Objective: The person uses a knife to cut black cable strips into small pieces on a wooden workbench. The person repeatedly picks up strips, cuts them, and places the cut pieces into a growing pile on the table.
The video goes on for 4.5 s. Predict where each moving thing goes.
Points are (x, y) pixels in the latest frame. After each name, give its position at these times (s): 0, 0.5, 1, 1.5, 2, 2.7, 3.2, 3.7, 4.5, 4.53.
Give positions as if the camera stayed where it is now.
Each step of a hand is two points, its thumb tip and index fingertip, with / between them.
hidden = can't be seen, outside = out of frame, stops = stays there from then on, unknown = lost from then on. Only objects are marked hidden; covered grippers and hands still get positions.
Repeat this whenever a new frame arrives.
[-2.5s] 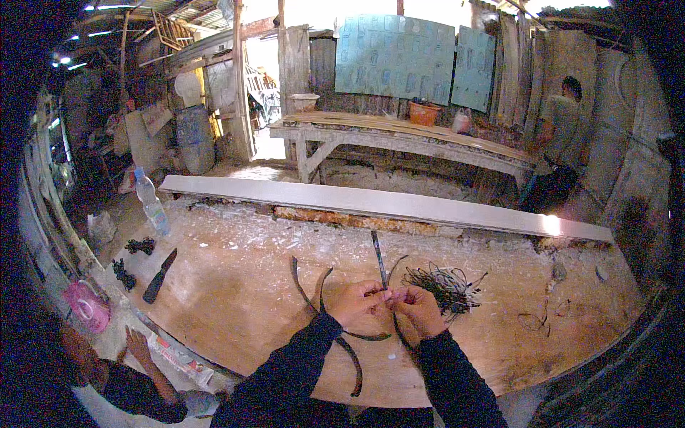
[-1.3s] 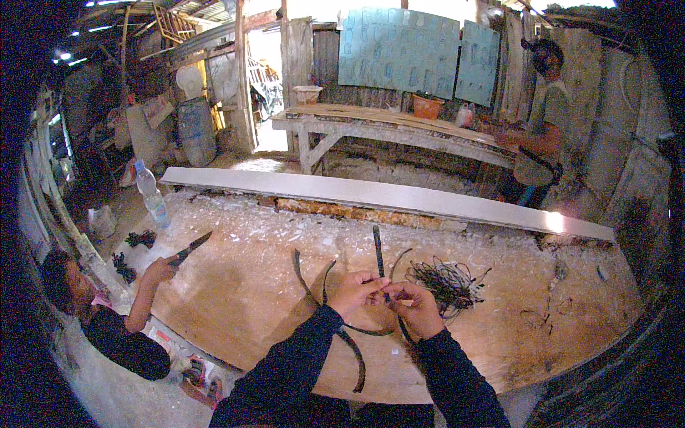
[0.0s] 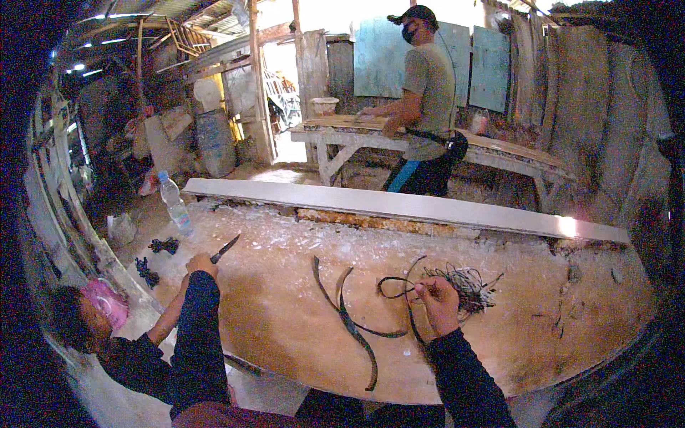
knife with black handle: (219, 254) (347, 251) (389, 264) (385, 268) stops
black rubber strip: (394, 286) (386, 294) (384, 297) (402, 286) (402, 267) (402, 270) (407, 272) (405, 291) (406, 298) (406, 299)
left hand: (213, 266)/(207, 263) (339, 266)/(338, 254) (382, 269)/(380, 258) (405, 286)/(406, 298) (399, 285)/(402, 287) (402, 292)/(399, 293) (399, 294)/(395, 292) (401, 295)/(398, 278) (404, 301)/(408, 287) (403, 299)/(405, 285)
right hand: (417, 288)/(420, 286) (414, 293)/(413, 292) (405, 300)/(408, 298) (418, 293)/(420, 287) (406, 303)/(405, 295) (413, 293)/(414, 295) (412, 304)/(409, 298) (415, 299)/(411, 292) (414, 291)/(410, 296) (413, 292)/(410, 297)

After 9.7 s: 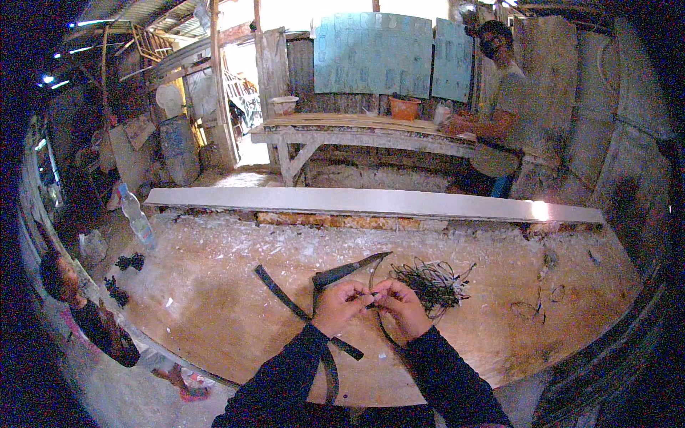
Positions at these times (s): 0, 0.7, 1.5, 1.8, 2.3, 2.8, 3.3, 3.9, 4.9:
black rubber strip: (372, 299) (376, 325) (367, 303) (364, 310) (363, 312) (374, 292) (373, 289) (363, 293) (362, 286)
left hand: (372, 298)/(371, 297) (363, 315)/(367, 317) (366, 298)/(367, 293) (360, 302)/(360, 299) (359, 302)/(360, 296) (367, 304)/(371, 284) (357, 290)/(360, 278) (350, 285)/(347, 270) (344, 282)/(342, 277)
right hand: (380, 296)/(375, 291) (385, 311)/(393, 302) (370, 297)/(369, 301) (365, 303)/(367, 308) (367, 303)/(367, 312) (388, 286)/(388, 282) (396, 281)/(392, 274) (384, 302)/(375, 288) (382, 298)/(381, 297)

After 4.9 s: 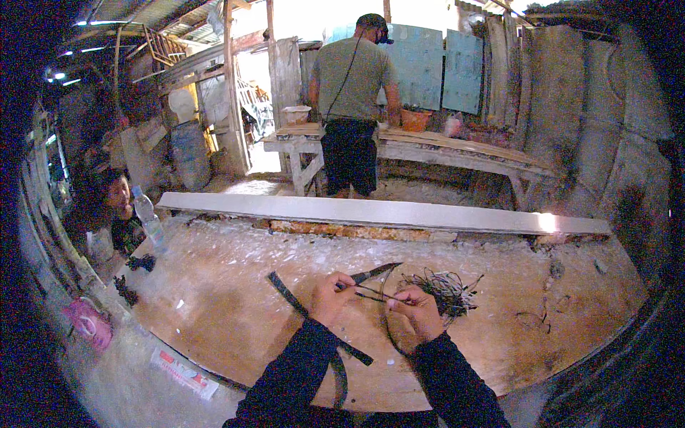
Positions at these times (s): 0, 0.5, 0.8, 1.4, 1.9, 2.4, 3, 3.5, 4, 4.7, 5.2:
black rubber strip: (372, 294) (373, 303) (393, 306) (372, 294) (370, 305) (402, 307) (366, 298) (377, 303) (398, 309) (371, 298) (367, 310)
left hand: (355, 290)/(353, 285) (362, 295)/(360, 292) (384, 321)/(386, 317) (352, 284)/(347, 283) (357, 292)/(355, 290) (394, 334)/(388, 332) (353, 287)/(348, 286) (370, 298)/(364, 298) (390, 331)/(388, 329) (356, 284)/(352, 282) (363, 293)/(362, 290)
right hand: (392, 306)/(391, 305) (381, 321)/(386, 317) (398, 300)/(405, 294) (387, 307)/(387, 302) (377, 326)/(378, 323) (408, 289)/(410, 285) (383, 312)/(381, 312) (383, 320)/(386, 318) (405, 299)/(413, 296) (385, 313)/(385, 309) (372, 337)/(372, 331)

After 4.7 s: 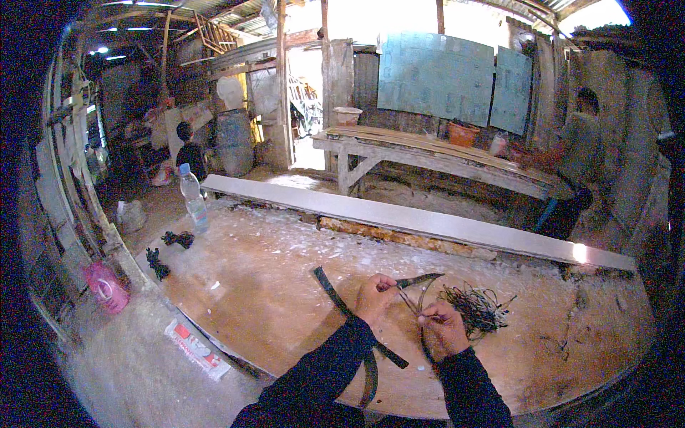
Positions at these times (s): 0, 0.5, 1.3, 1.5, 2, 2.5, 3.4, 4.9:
black rubber strip: (411, 304) (406, 316) (437, 320) (437, 321) (418, 301) (394, 318) (393, 325) (439, 318)
left hand: (398, 289)/(395, 286) (403, 299)/(402, 295) (431, 345)/(426, 343) (432, 344)/(425, 343) (403, 290)/(393, 293) (402, 299)/(394, 299) (412, 311)/(407, 309) (433, 339)/(429, 343)
right hand: (423, 320)/(423, 317) (408, 341)/(409, 336) (440, 305)/(437, 300) (442, 303)/(439, 299) (431, 313)/(435, 312) (399, 343)/(394, 338) (392, 346)/(385, 342) (448, 303)/(449, 299)

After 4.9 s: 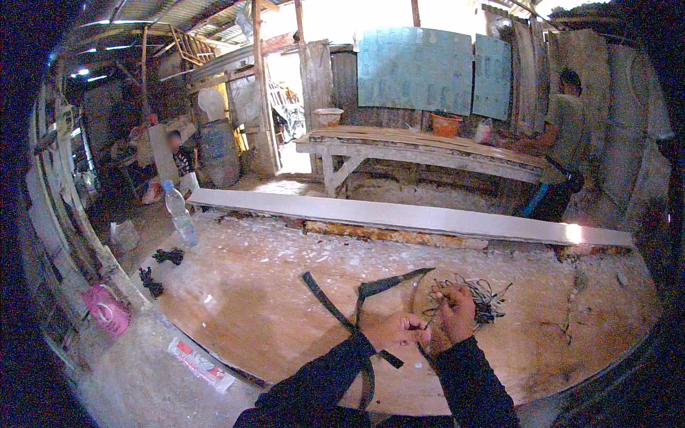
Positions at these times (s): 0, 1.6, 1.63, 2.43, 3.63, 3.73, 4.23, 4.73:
black rubber strip: (432, 314) (411, 319) (413, 319) (440, 310) (395, 306) (402, 298) (440, 299) hidden
left hand: (428, 335)/(425, 339) (407, 308)/(406, 305) (408, 310)/(407, 306) (440, 332)/(439, 337) (380, 285)/(379, 287) (381, 285)/(380, 284) (389, 306)/(402, 299) (393, 312)/(410, 301)
right hand: (440, 297)/(442, 293) (412, 335)/(414, 330) (413, 334)/(417, 330) (443, 296)/(446, 293) (408, 321)/(415, 321) (421, 311)/(426, 312) (443, 303)/(448, 299) (407, 334)/(414, 332)

